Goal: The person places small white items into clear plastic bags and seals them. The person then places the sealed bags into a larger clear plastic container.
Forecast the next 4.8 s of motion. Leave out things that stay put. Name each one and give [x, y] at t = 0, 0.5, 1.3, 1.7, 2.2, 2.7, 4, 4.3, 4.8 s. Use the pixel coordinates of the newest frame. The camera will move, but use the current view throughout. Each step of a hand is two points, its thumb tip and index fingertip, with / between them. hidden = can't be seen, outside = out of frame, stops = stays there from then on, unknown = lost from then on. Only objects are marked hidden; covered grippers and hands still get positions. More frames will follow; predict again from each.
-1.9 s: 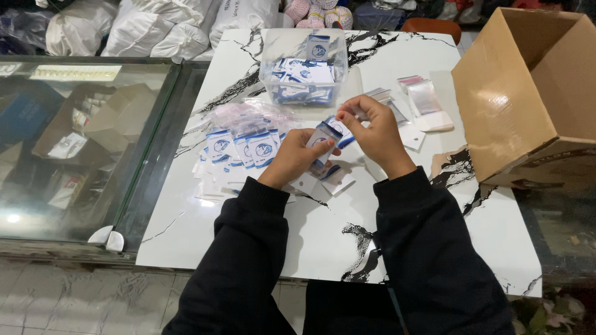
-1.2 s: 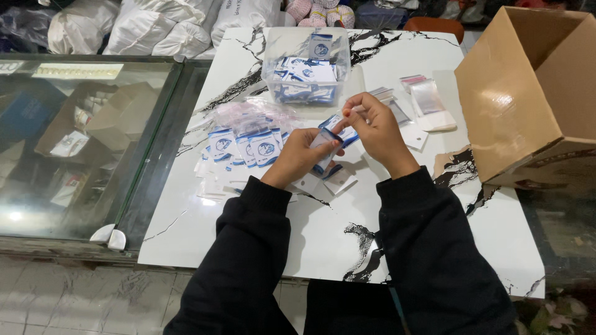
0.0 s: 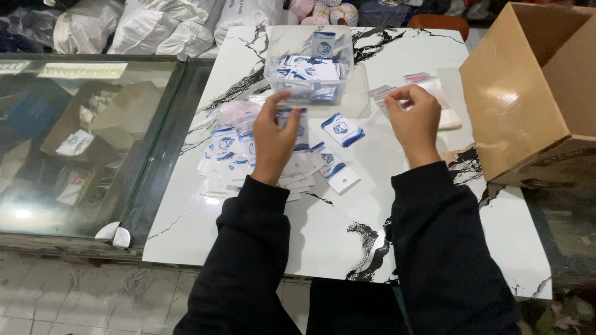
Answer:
clear plastic bag with white header: [383, 102] [383, 102] [393, 142] [390, 154] [349, 176] [322, 167] [313, 182] [311, 183] [311, 188]
white card with blue logo: [342, 129] [342, 129] [342, 129] [342, 129] [342, 129] [343, 129] [353, 115] [346, 126] [350, 130]
left hand: [299, 113]/[292, 94] [266, 119]/[231, 87] [315, 124]/[321, 117] [319, 128]/[323, 119] [339, 140]/[335, 130] [314, 117]/[321, 103] [340, 140]/[335, 136] [342, 147]/[336, 136] [344, 152]/[339, 142]
right hand: [387, 103]/[389, 98] [398, 119]/[397, 120] [381, 133]/[374, 120] [371, 137]/[371, 135] [339, 142]/[338, 136] [350, 136]/[362, 126] [361, 105]/[361, 95] [355, 113]/[352, 104] [353, 112]/[348, 105]

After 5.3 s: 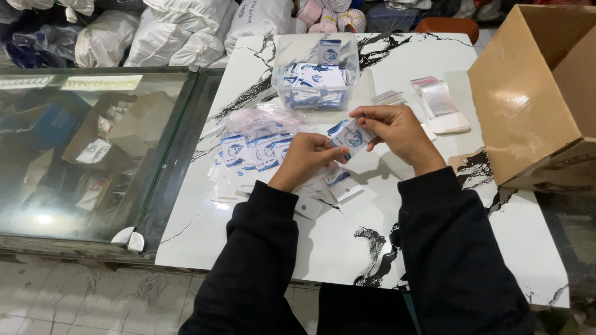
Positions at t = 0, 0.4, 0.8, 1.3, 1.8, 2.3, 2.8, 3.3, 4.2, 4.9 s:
clear plastic bag with white header: [315, 190] [317, 184] [321, 175] [321, 173] [323, 171] [326, 167] [328, 164] [329, 162] [332, 152] [281, 107]
white card with blue logo: [351, 138] [337, 146] [330, 151] [331, 152] [329, 158] [330, 155] [331, 156] [331, 154] [338, 142] [293, 114]
left hand: [347, 154]/[343, 152] [340, 150]/[336, 150] [335, 137]/[330, 141] [337, 139]/[332, 142] [342, 142]/[336, 142] [339, 145]/[334, 142] [345, 147]/[338, 141] [346, 149]/[343, 140] [345, 148]/[342, 131] [277, 102]/[262, 97]
right hand: [358, 119]/[353, 110] [340, 138]/[336, 123] [338, 141]/[341, 133] [339, 132]/[339, 130] [342, 125]/[339, 126] [347, 117]/[344, 123] [352, 113]/[347, 124] [365, 105]/[358, 121] [352, 120]/[359, 117] [339, 146]/[338, 145]

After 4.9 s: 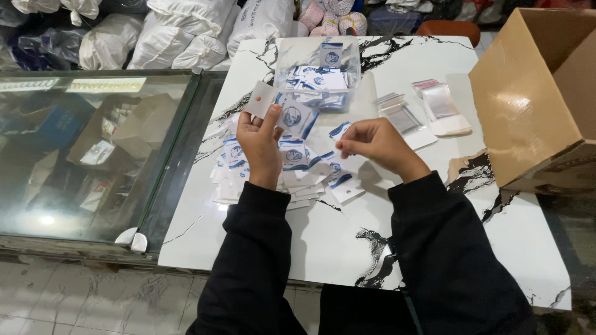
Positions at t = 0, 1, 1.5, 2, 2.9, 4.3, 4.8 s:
clear plastic bag with white header: [282, 110] [256, 134] [266, 168] stops
white card with blue logo: [294, 116] [260, 126] [266, 163] stops
clear plastic bag with white header: [406, 121] [406, 121] [406, 121] [406, 121] [346, 159] [314, 152] [317, 160]
left hand: [278, 105]/[264, 99] [260, 144]/[248, 135] [266, 172]/[232, 170] [340, 137]/[337, 126] [351, 127]/[345, 116] [305, 109]/[315, 101] [326, 119]/[334, 113]
right hand: [339, 148]/[339, 147] [376, 103]/[375, 105] [415, 95]/[418, 95] [412, 131]/[409, 130] [353, 126]/[359, 132] [359, 147]/[368, 137] [356, 145]/[364, 133]

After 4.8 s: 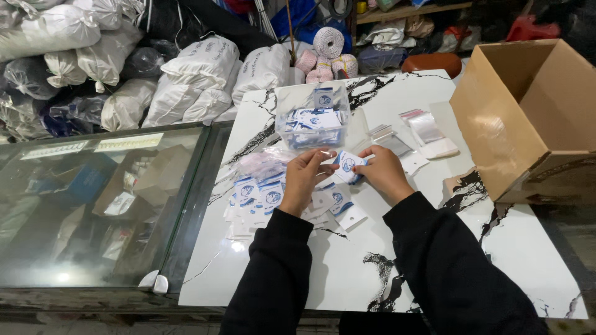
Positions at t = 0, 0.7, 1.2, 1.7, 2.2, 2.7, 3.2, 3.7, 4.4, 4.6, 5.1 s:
clear plastic bag with white header: [317, 189] [317, 192] [320, 196] [322, 201] [324, 201] [324, 204] [323, 205] [325, 205] stops
white card with blue logo: [347, 166] [348, 164] [353, 147] [354, 146] [351, 156] [356, 156] [356, 157] stops
left hand: [322, 153]/[328, 147] [326, 152]/[330, 152] [330, 157]/[336, 148] [339, 163]/[340, 160] [343, 164]/[341, 161] [345, 167]/[344, 166] [347, 168]/[346, 168] [349, 172]/[349, 171] [349, 172]/[351, 172] stops
right hand: [352, 173]/[359, 161] [356, 163]/[357, 155] [363, 140]/[362, 135] [363, 138]/[362, 132] [358, 145]/[354, 141] [366, 146]/[361, 128] [362, 145]/[362, 137] [364, 145]/[362, 136] stops

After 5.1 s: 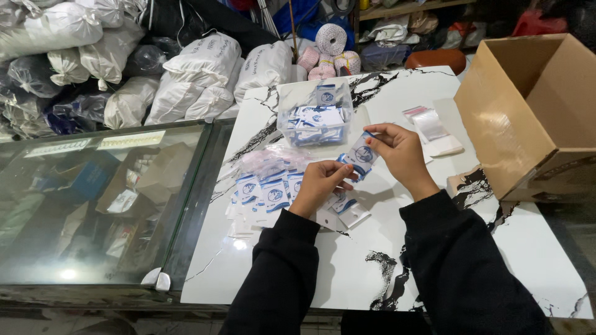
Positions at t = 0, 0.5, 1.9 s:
left hand: [352, 169]/[354, 172] [351, 167]/[351, 167] [341, 156]/[339, 159]

